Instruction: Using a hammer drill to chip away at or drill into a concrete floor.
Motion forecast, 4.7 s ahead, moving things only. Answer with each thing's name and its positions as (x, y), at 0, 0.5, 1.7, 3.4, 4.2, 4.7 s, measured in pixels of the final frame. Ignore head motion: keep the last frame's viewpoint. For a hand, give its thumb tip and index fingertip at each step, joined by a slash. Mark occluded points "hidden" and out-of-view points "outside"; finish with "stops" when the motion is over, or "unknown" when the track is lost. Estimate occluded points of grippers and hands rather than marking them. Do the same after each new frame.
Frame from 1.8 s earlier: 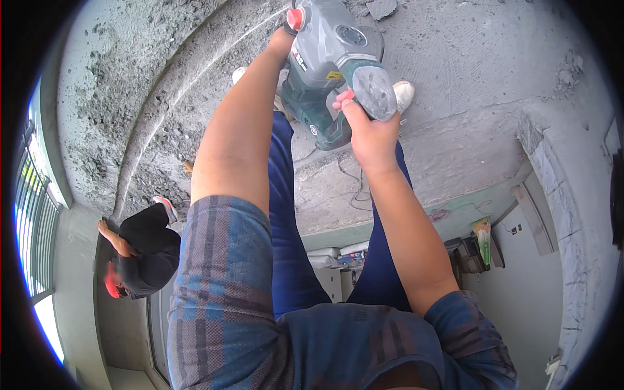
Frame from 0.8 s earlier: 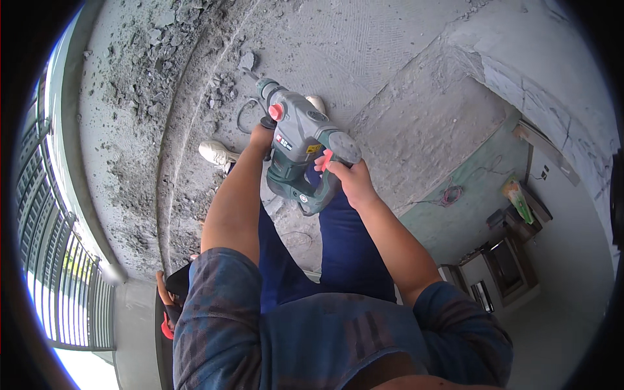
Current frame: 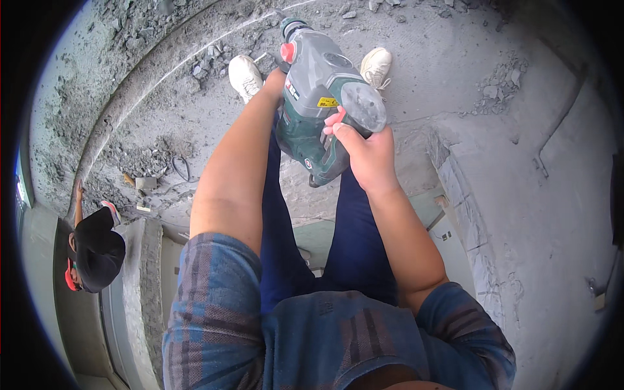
green and gray hammer drill: (320, 93) (415, 46) (361, 41) (295, 74) (382, 27) (394, 10)
left hand: (293, 66)/(298, 69) (387, 34)/(377, 37) (329, 25)/(325, 28) (296, 55)/(310, 50) (354, 24)/(347, 28) (343, 9)/(341, 12)
right hand: (340, 128)/(339, 109) (460, 64)/(452, 55) (386, 60)/(384, 56) (320, 124)/(328, 105) (404, 0)/(396, 6) unknown

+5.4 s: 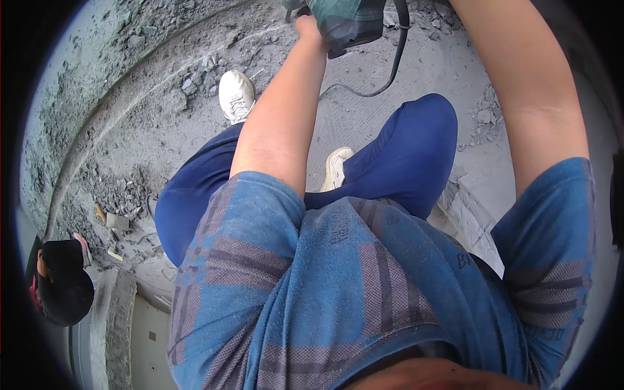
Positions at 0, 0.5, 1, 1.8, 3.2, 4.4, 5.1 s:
green and gray hammer drill: (346, 15) (341, 69) (354, 88) (367, 66) (351, 95) (334, 101) (343, 79)
left hand: (317, 4)/(332, 2) (321, 51)/(333, 47) (318, 65)/(333, 62) (337, 52)/(337, 52) (324, 76)/(320, 72) (307, 72)/(305, 73) (318, 62)/(324, 59)
right hand: outside (361, 87)/(358, 72) (385, 119)/(382, 104) (404, 68)/(400, 67) (381, 116)/(379, 111) (364, 125)/(361, 120) (381, 101)/(381, 91)

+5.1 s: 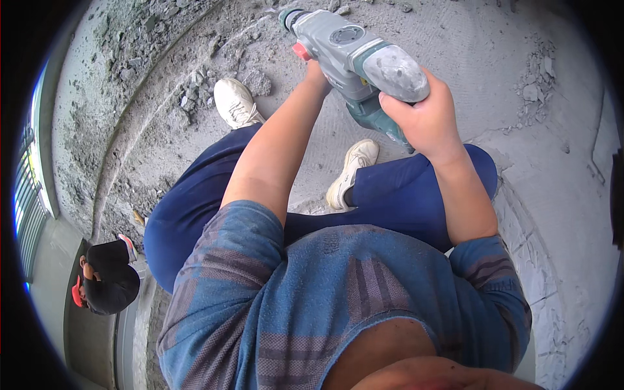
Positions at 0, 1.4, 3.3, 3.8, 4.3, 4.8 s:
green and gray hammer drill: (349, 63) (340, 24) outside (405, 51) (388, 21) (391, 27)
left hand: (327, 44)/(335, 39) (321, 21)/(323, 28) outside (358, 60)/(345, 56) (339, 33)/(331, 33) (347, 34)/(341, 37)
right hand: (381, 95)/(383, 79) (356, 8)/(355, 1) unknown

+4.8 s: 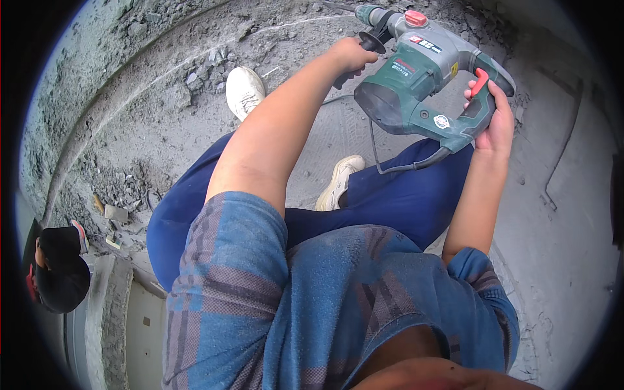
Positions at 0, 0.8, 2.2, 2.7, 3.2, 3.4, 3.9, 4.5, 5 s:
green and gray hammer drill: (421, 68) (396, 75) (349, 91) (370, 96) (347, 92) (337, 82) (376, 97) (346, 100) (343, 84)
left hand: (375, 60)/(366, 59) (365, 62)/(359, 59) (325, 61)/(330, 61) (343, 62)/(355, 62) (321, 64)/(332, 65) (302, 58)/(307, 54) (340, 63)/(344, 60) (311, 69)/(318, 65) (312, 53)/(323, 54)
right hand: (490, 82)/(477, 74) (445, 92)/(436, 90) (373, 125)/(381, 117) (399, 146)/(406, 135) (373, 137)/(378, 126) (371, 123)/(375, 112) (413, 132)/(413, 120) (380, 147)/(385, 133) (373, 121)/(380, 111)

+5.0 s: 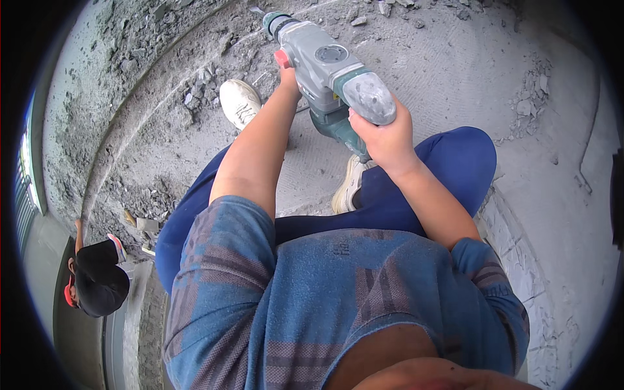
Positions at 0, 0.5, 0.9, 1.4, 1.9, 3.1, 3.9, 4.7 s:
green and gray hammer drill: (327, 78) (323, 98) (299, 77) (348, 96) (348, 72) (329, 82) (348, 43) (339, 23)
left hand: (296, 51)/(310, 48) (301, 71)/(315, 68) (285, 52)/(297, 52) (307, 67)/(320, 66) (321, 53)/(325, 54) (298, 57)/(320, 54) (321, 32)/(322, 28) (320, 22)/(320, 26)
right hand: (351, 116)/(359, 103) (345, 158)/(355, 142) (319, 128)/(328, 114) (375, 141)/(376, 128) (385, 86)/(380, 80) (354, 136)/(360, 117) (367, 37)/(362, 31) outside

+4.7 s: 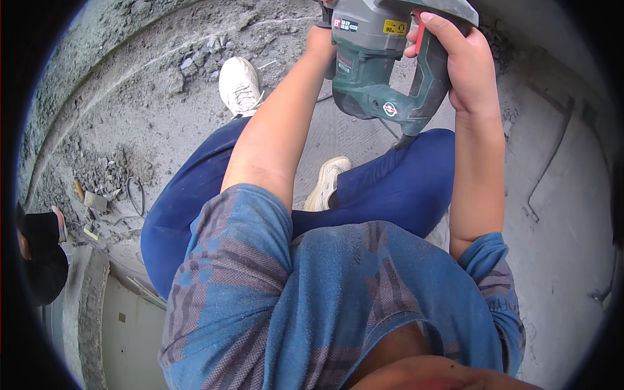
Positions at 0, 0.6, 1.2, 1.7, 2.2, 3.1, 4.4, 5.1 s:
green and gray hammer drill: (378, 41) (381, 37) outside outside outside (393, 81) (380, 71) (356, 83)
left hand: (345, 33)/(340, 36) (346, 35)/(340, 33) outside outside outside (362, 62)/(356, 65) (354, 46)/(356, 49) (333, 51)/(341, 50)
right hand: (427, 15)/(417, 18) outside/(425, 5) unknown

